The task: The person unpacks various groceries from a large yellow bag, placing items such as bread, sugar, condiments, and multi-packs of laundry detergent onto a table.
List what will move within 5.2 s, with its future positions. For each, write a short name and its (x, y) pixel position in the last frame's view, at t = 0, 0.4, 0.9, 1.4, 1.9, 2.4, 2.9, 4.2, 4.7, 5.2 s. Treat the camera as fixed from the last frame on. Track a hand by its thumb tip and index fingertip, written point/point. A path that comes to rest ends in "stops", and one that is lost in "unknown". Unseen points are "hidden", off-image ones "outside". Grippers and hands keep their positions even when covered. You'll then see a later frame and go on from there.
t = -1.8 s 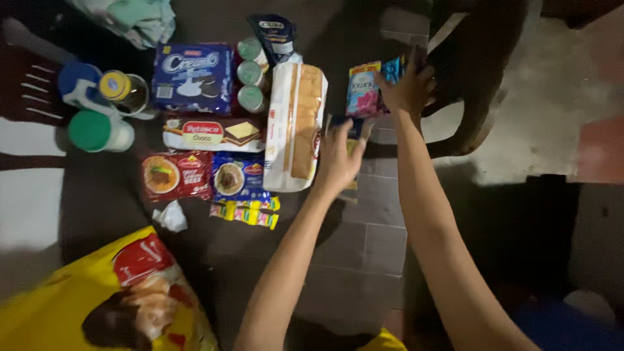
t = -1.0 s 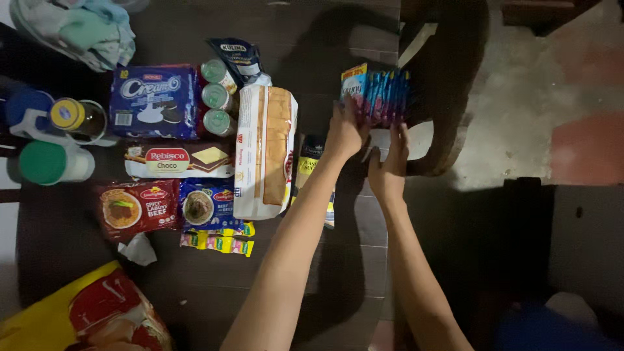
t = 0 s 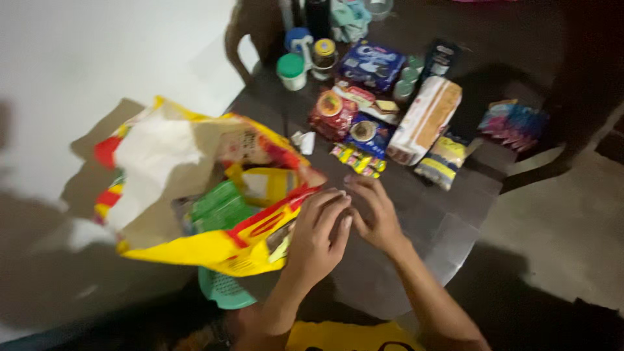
large yellow Maggi bag: (205, 190) (227, 182) (241, 195) (222, 195) (217, 195) (201, 194) (183, 198) stops
green Palmolive sachet strip: (222, 208) (222, 208) (222, 208) (222, 208) (222, 224) (222, 231) (232, 151) (334, 233) (338, 237) (351, 233)
left hand: (347, 215)/(344, 196) (206, 262)/(186, 237) (195, 316)/(198, 311) (177, 301)/(174, 298) (183, 297)/(172, 304) (188, 292)/(180, 293) (221, 295)/(230, 263) (317, 263)/(308, 251) (319, 255)/(314, 247) (342, 244)/(327, 227)
right hand: (351, 206)/(351, 181) (225, 259)/(210, 228) (234, 278)/(231, 273) (173, 249)/(192, 227) (187, 222)/(173, 191) (199, 226)/(184, 220) (253, 185)/(235, 168) (357, 269)/(366, 255) (370, 262)/(368, 255) (395, 240)/(400, 232)

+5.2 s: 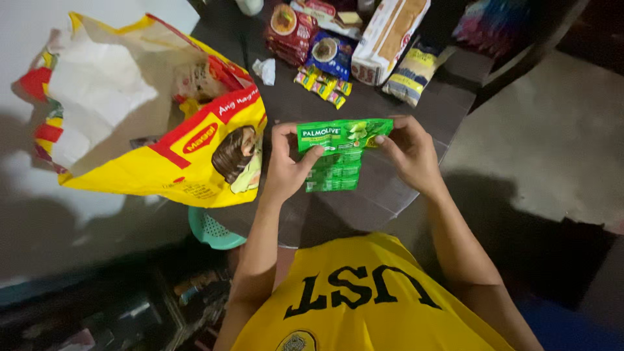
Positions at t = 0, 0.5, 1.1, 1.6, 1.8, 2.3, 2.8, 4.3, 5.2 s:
green Palmolive sachet strip: (338, 148) (340, 151) (337, 150) (340, 152) (346, 143) (350, 140) (348, 147) (349, 149) (353, 161)
left hand: (320, 147)/(302, 131) (322, 142)/(317, 127) (317, 138)/(310, 128) (317, 154)/(315, 145) (322, 160)/(313, 145) (328, 152)/(318, 127) (328, 153)/(321, 140) (330, 152)/(320, 142) (334, 160)/(325, 147)
right hand: (377, 138)/(383, 129) (378, 132)/(377, 124) (367, 135)/(361, 133) (369, 148)/(379, 154) (374, 152)/(395, 135) (378, 151)/(385, 119) (372, 152)/(376, 123) (372, 155)/(373, 145) (370, 163)/(376, 135)

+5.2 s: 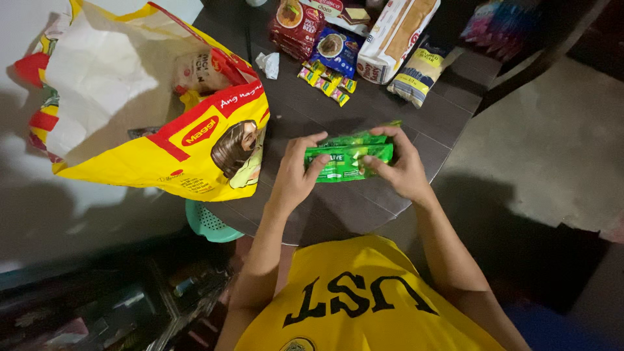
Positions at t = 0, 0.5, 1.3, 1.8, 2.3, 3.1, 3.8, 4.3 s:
green Palmolive sachet strip: (348, 159) (343, 155) (355, 139) (353, 153) (355, 154) (348, 175) (341, 162) (348, 154)
left hand: (328, 157)/(319, 143) (327, 156)/(313, 147) (315, 152)/(318, 134) (323, 146)/(331, 145) (331, 144)/(342, 134) (325, 136)/(325, 139) (313, 141)/(329, 144) (353, 148)/(338, 122)
right hand: (365, 160)/(372, 131) (362, 156)/(371, 132) (379, 119)/(378, 115) (387, 123)/(382, 125) (375, 135)/(379, 123) (357, 173)/(354, 155) (339, 171)/(348, 138) (338, 170)/(360, 131)

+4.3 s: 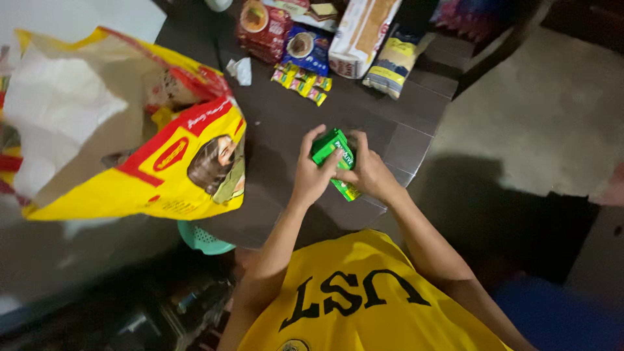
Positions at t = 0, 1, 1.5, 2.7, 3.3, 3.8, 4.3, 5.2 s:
large yellow Maggi bag: (122, 132) (122, 132) (122, 132) (122, 132) (122, 132) (122, 132) (194, 116) (199, 132)
green Palmolive sachet strip: (336, 161) (407, 48) outside outside outside stops
light blue Nescafe sachet strip: hidden hidden hidden hidden (167, 113) (167, 113) (167, 113) (187, 175)
left hand: (341, 153)/(324, 127) (391, 51)/(378, 47) (387, 54)/(382, 33) (392, 41)/(392, 21) (372, 34)/(373, 13) (283, 68)/(280, 38) (174, 201)/(165, 191) (187, 219)/(180, 223)
right hand: (329, 176)/(347, 133) (419, 49)/(435, 42) outside outside (394, 10)/outside (306, 73)/(301, 57) (188, 177)/(172, 166) (189, 168)/(188, 148)

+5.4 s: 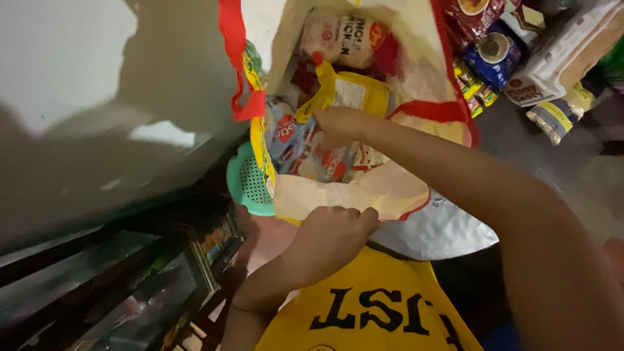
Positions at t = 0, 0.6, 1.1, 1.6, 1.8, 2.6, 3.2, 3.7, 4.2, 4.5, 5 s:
large yellow Maggi bag: (341, 112) (332, 106) (337, 104) (319, 113) (346, 65) stops
light blue Nescafe sachet strip: (325, 158) (323, 160) (316, 148) (351, 54) (443, 72) (576, 142) (607, 176) (545, 198) (551, 204) (542, 172) (600, 168)
left hand: (376, 229)/(360, 227) (364, 222)/(358, 218) (357, 222)/(355, 209) (321, 162)/(313, 149) (331, 127)/(323, 94) (495, 131)/(482, 102) (518, 160)/(542, 146) (485, 178)/(480, 174) (508, 199)/(502, 189) (517, 185)/(513, 175) (521, 201)/(519, 186)
right hand: (321, 154)/(320, 121) (307, 167)/(299, 124) (302, 137)/(295, 110) (370, 31)/(384, 21) (502, 53)/outside outside outside (559, 214)/(594, 189) (573, 200)/(597, 177) (581, 212)/(545, 198) (608, 178)/(623, 170)

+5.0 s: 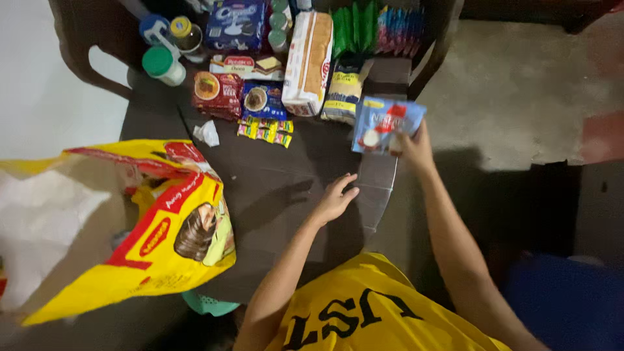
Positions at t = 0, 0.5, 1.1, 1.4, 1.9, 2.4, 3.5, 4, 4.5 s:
large yellow Maggi bag: (112, 229) (112, 229) (112, 229) (112, 229) (112, 229) (115, 226) (100, 227) (38, 267) (68, 252)
light blue Nescafe sachet strip: (387, 126) (389, 80) (386, 76) (393, 78) (393, 78) (393, 78) (393, 78) hidden hidden
light blue Nescafe sachet strip: (141, 248) (141, 248) (141, 248) (141, 248) (141, 248) (174, 252) (172, 243) (152, 172) (327, 134)
left hand: (355, 191)/(354, 177) (348, 173)/(348, 160) (344, 167)/(346, 155) (329, 155)/(328, 140) (164, 233)/(146, 217) (140, 307)/(135, 324) (134, 288)/(134, 285) (104, 279)/(89, 270) (233, 200)/(203, 169)
right hand: (398, 128)/(408, 113) (370, 107)/(387, 76) (367, 108)/(366, 85) (343, 126)/(343, 100) (208, 197)/(183, 193) (139, 245)/(137, 236) (140, 260)/(128, 233) (91, 176)/(84, 130) (350, 137)/(348, 59)

